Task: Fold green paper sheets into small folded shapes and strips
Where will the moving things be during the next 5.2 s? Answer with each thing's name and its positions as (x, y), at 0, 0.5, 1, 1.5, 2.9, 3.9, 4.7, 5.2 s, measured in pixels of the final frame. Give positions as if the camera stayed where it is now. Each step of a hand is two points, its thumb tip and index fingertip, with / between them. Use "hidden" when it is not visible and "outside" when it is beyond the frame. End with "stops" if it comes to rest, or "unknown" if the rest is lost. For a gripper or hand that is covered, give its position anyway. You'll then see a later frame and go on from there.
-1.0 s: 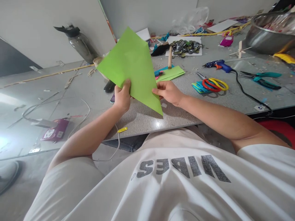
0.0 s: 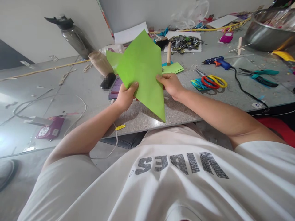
green paper sheet: (144, 71) (152, 82) (154, 84) (153, 85) (151, 84) (150, 79) (159, 77) (165, 74)
left hand: (139, 77)/(134, 86) (144, 86)/(137, 92) (144, 87)/(141, 92) (142, 95)/(149, 95) (149, 85)/(142, 91) (147, 93)/(138, 79) (150, 102)/(143, 77) (150, 104)/(145, 76)
right hand: (146, 69)/(159, 83) (158, 59)/(163, 74) (159, 71)/(165, 73) (148, 88)/(152, 84) (147, 81)/(151, 80) (144, 83)/(152, 87) (151, 72)/(160, 81) (155, 74)/(162, 81)

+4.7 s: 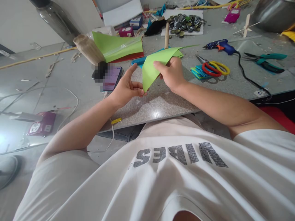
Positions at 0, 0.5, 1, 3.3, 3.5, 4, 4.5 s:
green paper sheet: (156, 64) (162, 61) (168, 55) (142, 60) (138, 57) (140, 52) (140, 70)
left hand: (147, 94)/(138, 66) (147, 96)/(140, 64) (147, 100)/(143, 69) (127, 64)/(126, 71) (123, 61)/(123, 69) (128, 64)/(128, 68) (125, 65)/(120, 66)
right hand: (147, 58)/(157, 69) (151, 61)/(159, 69) (153, 53)/(163, 67) (145, 67)/(151, 59) (139, 82)/(144, 73) (135, 88)/(141, 81) (134, 98)/(139, 89)

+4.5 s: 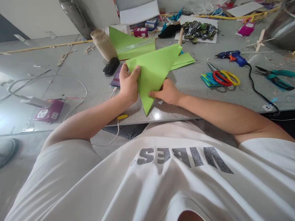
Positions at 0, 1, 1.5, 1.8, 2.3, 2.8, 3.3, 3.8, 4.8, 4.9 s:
green paper sheet: (152, 71) (152, 58) (151, 59) (154, 60) (154, 65) (154, 70) (153, 68) (156, 78) (135, 59) (137, 62)
left hand: (139, 63)/(133, 64) (140, 68)/(136, 62) (135, 61)/(133, 65) (139, 67)/(135, 67) (142, 72)/(138, 64) (140, 70)/(137, 60) (137, 66)/(130, 63) (139, 72)/(134, 72) (126, 50)/(127, 50) (126, 54)/(126, 55)
right hand: (143, 97)/(148, 88) (170, 51)/(178, 59) (166, 63)/(174, 62) (165, 63)/(174, 60) (165, 66)/(173, 57) (171, 61)/(178, 58) (173, 54)/(179, 54) (179, 45)/(182, 52) (154, 70)/(155, 64) (160, 78)/(164, 74)

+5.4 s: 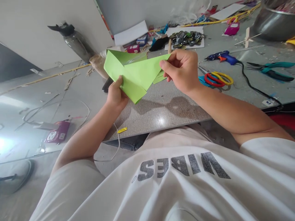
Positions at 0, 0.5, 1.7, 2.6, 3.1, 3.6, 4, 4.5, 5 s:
green paper sheet: (135, 74) (124, 71) (147, 109) (141, 118) (148, 125) (150, 125) (151, 116) (152, 110) (149, 102)
left hand: (123, 73)/(124, 73) (116, 74)/(114, 76) (147, 107)/(144, 102) unknown
right hand: (149, 59)/(168, 70) (169, 52)/(166, 56) (123, 95)/(137, 99) (110, 105)/(117, 104) (109, 119)/(122, 117) (98, 118)/(123, 111) (107, 84)/(121, 91) unknown

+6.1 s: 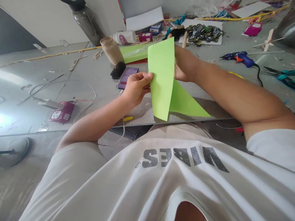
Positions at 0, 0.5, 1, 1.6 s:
green paper sheet: (166, 85) (163, 80) (163, 75) (163, 74)

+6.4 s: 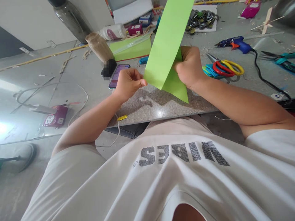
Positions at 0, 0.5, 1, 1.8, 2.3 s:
green paper sheet: (168, 54) (169, 55) (169, 50) (161, 56) (147, 48)
left hand: (153, 82)/(137, 79) (157, 96)/(144, 57) (160, 104)/(144, 52) (147, 75)/(142, 66) (129, 55)/(128, 74)

